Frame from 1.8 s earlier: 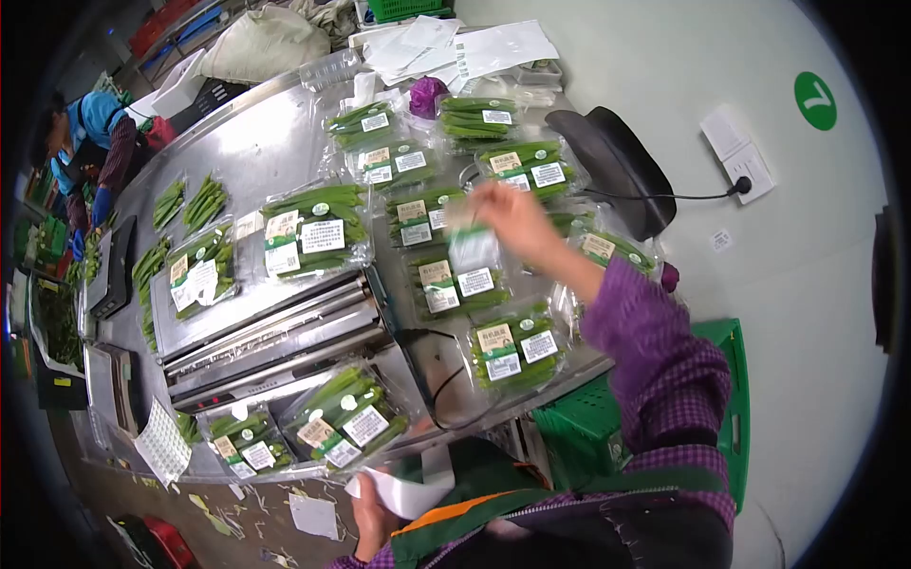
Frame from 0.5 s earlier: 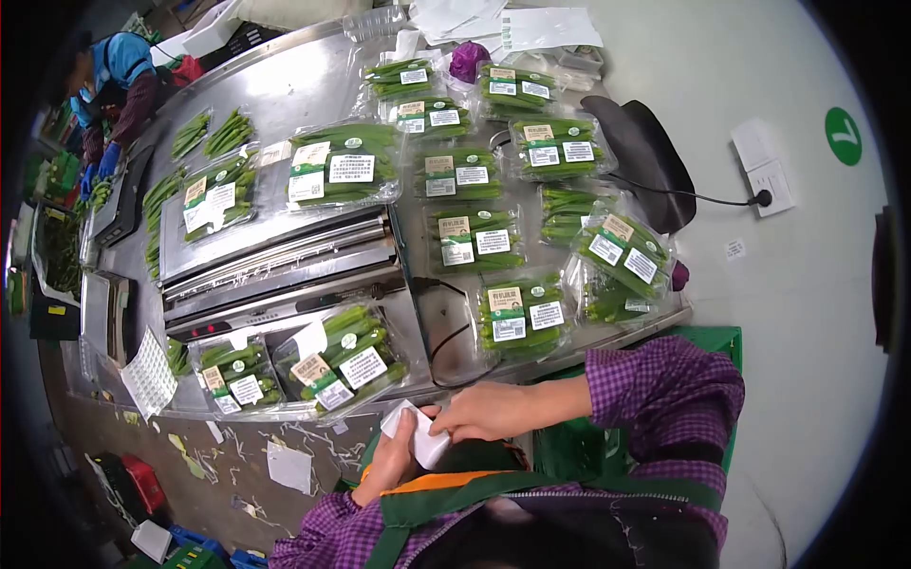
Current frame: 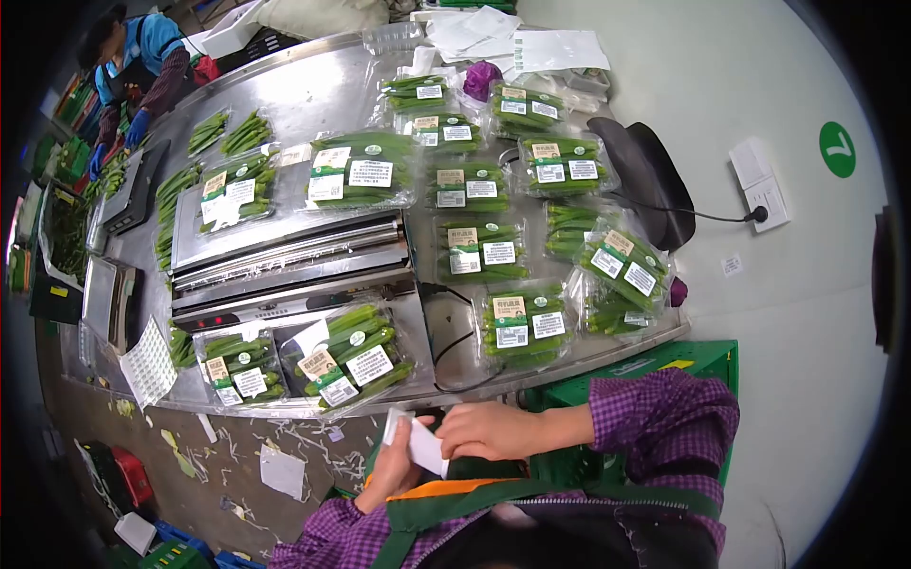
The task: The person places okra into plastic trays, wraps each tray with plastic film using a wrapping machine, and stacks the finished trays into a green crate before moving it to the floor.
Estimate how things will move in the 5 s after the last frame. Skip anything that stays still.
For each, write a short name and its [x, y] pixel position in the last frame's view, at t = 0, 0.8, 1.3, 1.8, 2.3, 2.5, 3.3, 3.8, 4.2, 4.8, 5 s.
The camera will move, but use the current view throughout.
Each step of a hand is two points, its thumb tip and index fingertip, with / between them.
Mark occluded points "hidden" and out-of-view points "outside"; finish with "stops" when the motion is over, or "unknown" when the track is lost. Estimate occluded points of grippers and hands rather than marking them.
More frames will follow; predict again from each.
clear okra tray: [416, 92] [416, 92] [416, 92] [414, 78] [721, 265] [703, 428] [611, 420] stops
clear okra tray: [235, 191] [235, 191] [235, 191] [235, 191] [224, 190] [229, 190] [622, 345] [606, 471] stops
left hand: [400, 417]/[429, 420] [376, 433]/[380, 430] [362, 426]/[370, 426] [166, 300]/[173, 299] [187, 211]/[197, 213] [193, 207]/[200, 212] [605, 427]/[607, 373] [599, 509]/[611, 475] [509, 512]/[514, 492] [208, 379]/[201, 362] [214, 396]/[215, 385]
right hand: [462, 457]/[449, 449] [398, 80]/[405, 71] [417, 86]/[425, 70] [440, 70]/[446, 75] [787, 244]/[765, 236] [746, 416]/[731, 407] [655, 478]/[659, 446] [627, 491]/[619, 484] [619, 492]/[617, 504] [401, 376]/[417, 374] [411, 379]/[423, 372]

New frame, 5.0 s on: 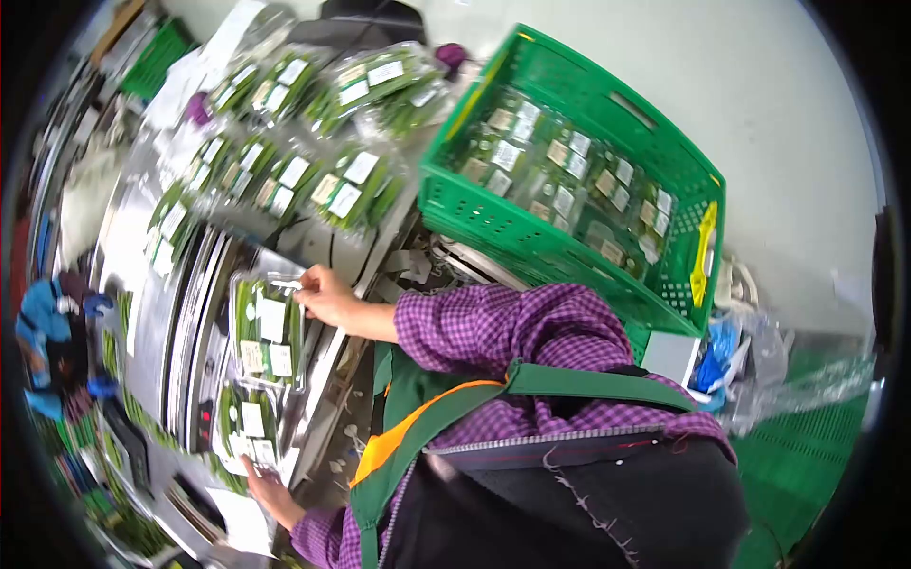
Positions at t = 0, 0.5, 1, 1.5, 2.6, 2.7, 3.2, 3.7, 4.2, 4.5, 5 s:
clear okra tray: [266, 330] [623, 167] [601, 242] stops
clear okra tray: [248, 427] [238, 373] [440, 154] [665, 208] hidden hidden hidden hidden hidden [650, 259] [650, 259]
clear okra tray: [373, 78] [373, 78] hidden hidden [374, 80] [375, 82] [494, 24] [551, 120] stops
clear okra tray: [352, 188] [352, 188] [352, 188] [352, 188] [352, 188] [352, 188] [354, 188] [348, 184] [354, 175] [319, 136] [641, 174]
left hand: [245, 460]/[250, 459] [253, 398]/[253, 361] [424, 176]/[442, 164] [637, 244]/[626, 206] [309, 219]/[309, 212] [305, 224]/[303, 217] [316, 209]/[320, 218] [313, 196]/[322, 202] [312, 196]/[290, 197] [270, 144]/[256, 139] [583, 121]/[572, 106]
right hand: [294, 295]/[302, 284] [673, 154]/[653, 165] [627, 221]/[624, 238] [696, 220]/[688, 213] [427, 66]/[442, 65] [409, 68]/[423, 76] [561, 23]/[549, 29] [580, 146]/[575, 149] [583, 147]/[584, 141] [549, 145]/[535, 131] [683, 194]/[672, 186]

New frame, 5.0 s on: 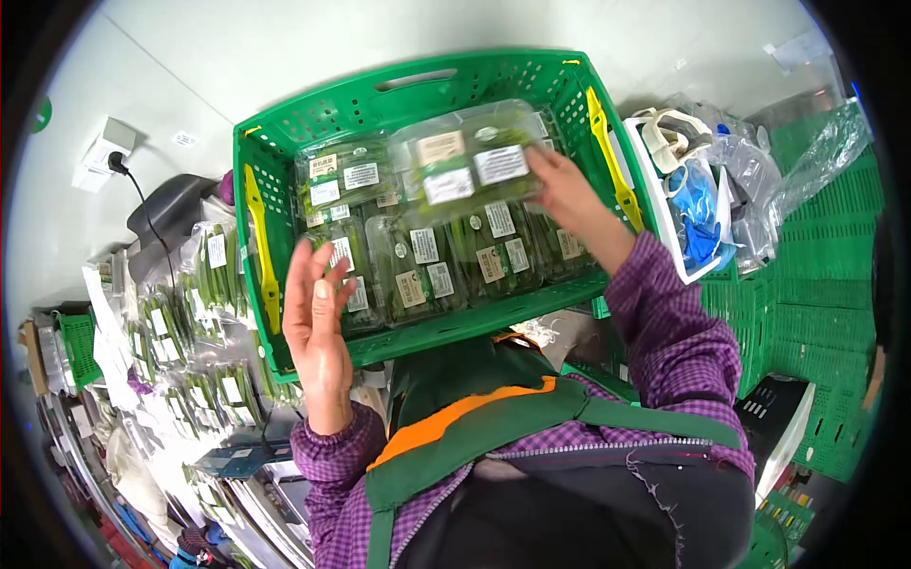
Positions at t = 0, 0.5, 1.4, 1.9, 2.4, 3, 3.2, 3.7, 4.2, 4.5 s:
clear okra tray: [470, 159] [490, 148] [493, 142] stops
clear okra tray: [161, 334] [161, 334] [163, 330] [160, 331] [230, 214] [319, 185] stops
clear okra tray: [208, 494] [208, 494] [208, 494] [217, 491] [198, 491] [202, 366] [240, 290] [399, 164] [386, 170] hidden
left hand: [317, 281]/[304, 247] [298, 394]/[288, 376] [183, 499]/[183, 501] [216, 518]/[214, 515] [210, 526]/[212, 517] [196, 431]/[195, 410] [225, 369]/[211, 346] [324, 319]/[297, 283] [233, 414]/[218, 395] [166, 473]/[164, 466]
right hand: [531, 150]/[514, 144] [529, 120]/[535, 102] [164, 311]/[174, 307] [154, 322]/[159, 308] [236, 173]/[233, 167] [328, 156]/[344, 137] [309, 203]/[311, 179] [415, 145]/[412, 144] [299, 156]/[298, 137] [141, 327]/[146, 322]

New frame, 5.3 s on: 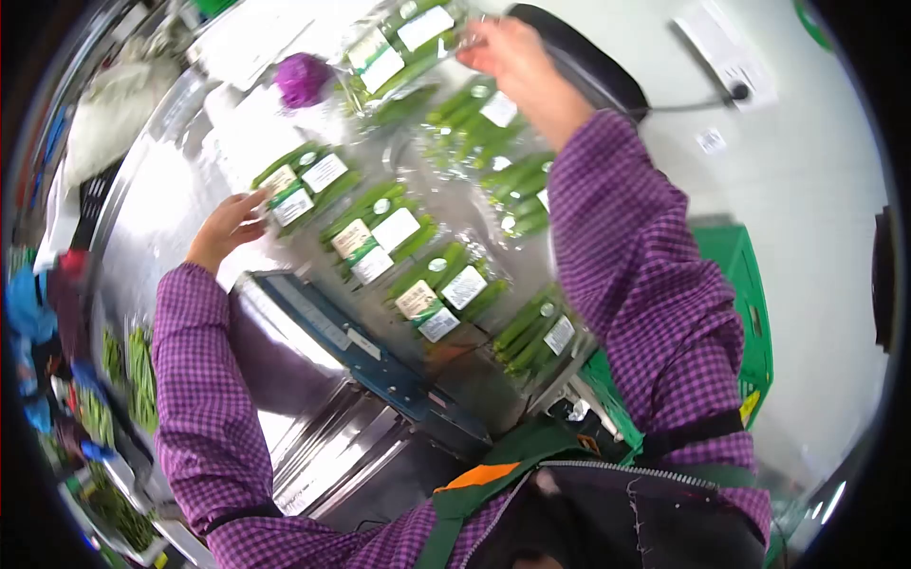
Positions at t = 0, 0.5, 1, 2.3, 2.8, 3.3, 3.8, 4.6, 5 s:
clear okra tray: [401, 46] [782, 333] [721, 363] stops
clear okra tray: [303, 182] [243, 136] [529, 128] [723, 381] [731, 395] stops
white label backing strip: hidden hidden hidden hidden hidden hidden [515, 403] [515, 423] [524, 426]
left hand: [262, 190]/[259, 202] [191, 158]/[202, 154] [461, 231]/[433, 179] [676, 479]/[684, 454] [583, 465]/[574, 454] [496, 393]/[482, 385] [515, 411]/[520, 410] [478, 446]/[482, 451] [493, 476]/[480, 462]
right hand: [482, 23]/[479, 25] [802, 347]/[792, 335] [744, 359]/[733, 357] [736, 394]/[741, 391] [713, 465]/[714, 457] [550, 463]/[542, 459] [540, 426]/[527, 413] [586, 407]/[569, 396] [518, 502]/[527, 466]

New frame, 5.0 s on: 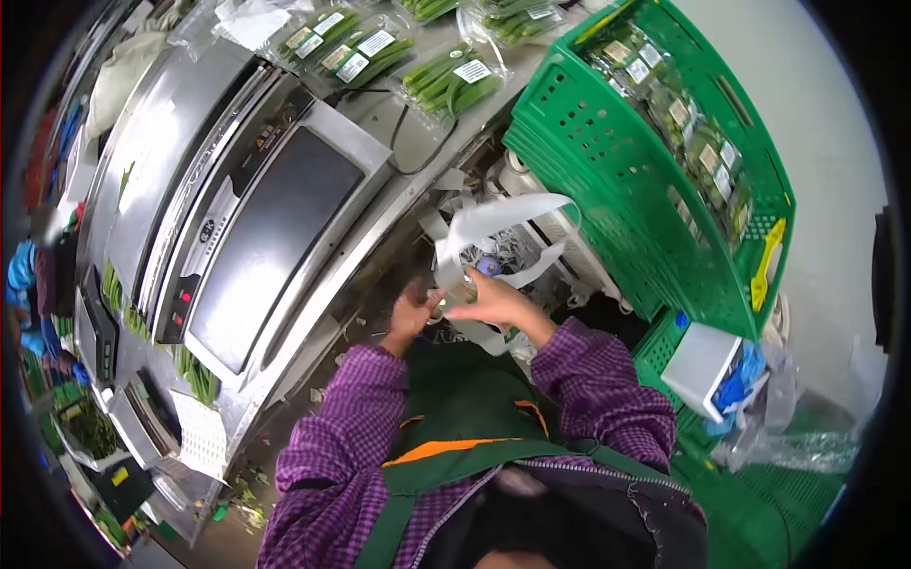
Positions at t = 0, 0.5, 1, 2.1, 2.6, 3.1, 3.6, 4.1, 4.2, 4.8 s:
clear okra tray: [362, 54] [362, 54] [362, 54] outside [682, 115] [618, 137] stops
clear okra tray: [316, 34] [316, 34] [316, 34] [319, 39] [303, 54] [319, 49] outside [736, 168] [726, 208] [706, 210]
white label backing strip: [477, 235] [487, 295] [443, 176] [367, 104] stops
left hand: [438, 297]/[429, 293] [465, 250]/[480, 250] [448, 150]/[453, 137] [308, 13]/[292, 11] [313, 32]/[285, 32] [310, 15]/[298, 29] outside outside outside outside/[380, 3]
right hand: [462, 316]/[477, 270] [495, 359]/[524, 315] [476, 119]/[468, 102] outside [732, 154]/[712, 152] [645, 182]/[635, 193] [697, 132]/[685, 135] [783, 186]/[769, 181] [773, 216]/[760, 214] [747, 162]/[743, 158]

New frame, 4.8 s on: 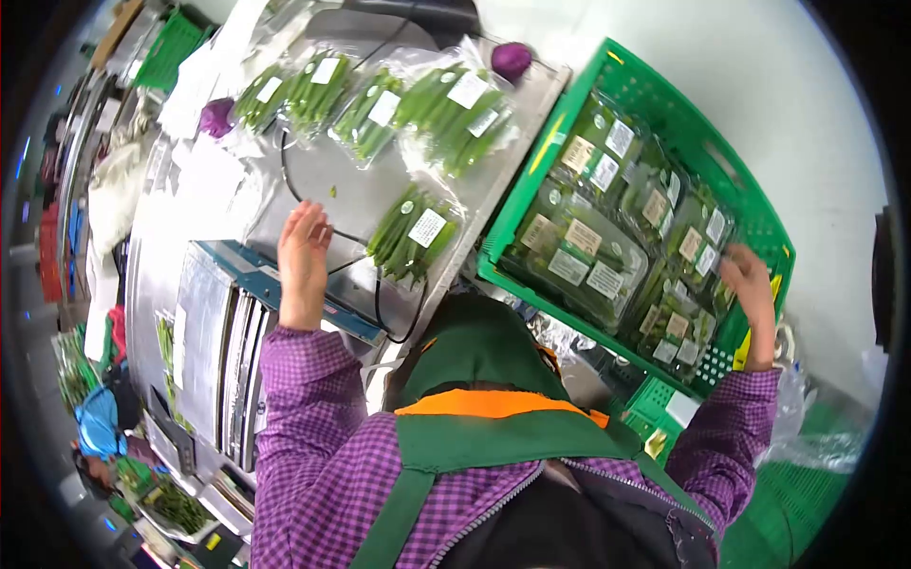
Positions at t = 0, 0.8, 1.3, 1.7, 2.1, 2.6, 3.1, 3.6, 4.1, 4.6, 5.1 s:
plastic bag of okra: [446, 97] [369, 143] [344, 201] stops
plastic bag of okra: [316, 88] [316, 88] [316, 90] [308, 88] [277, 179] [275, 192] stops
plastic bag of okra: [262, 97] [262, 97] [262, 97] [263, 98] [213, 118] [208, 175] [211, 185] [215, 195] [218, 204] stops
white label backing strip: [345, 359] [345, 359] [345, 359] [345, 359] [345, 359] [345, 359] [384, 388] [369, 395] [386, 412] [400, 398] [413, 385]
left hand: [317, 210]/[314, 202] [322, 186]/[313, 189] [277, 163]/[265, 178] [246, 125]/[252, 136] [197, 161]/[202, 162] [206, 167]/[196, 182] [388, 406]/[390, 413] [384, 421]/[367, 415] [371, 455]/[363, 449] [403, 431]/[402, 423] [412, 432]/[433, 416]
right hand: [726, 268]/[725, 255] [417, 123]/[415, 110] [339, 72]/[356, 51] [336, 53]/[344, 49] [299, 154]/[304, 147] [345, 182]/[341, 168] [478, 354]/[451, 330] [417, 384]/[388, 355] [403, 425]/[393, 418] [415, 399]/[399, 381] [438, 408]/[425, 394]

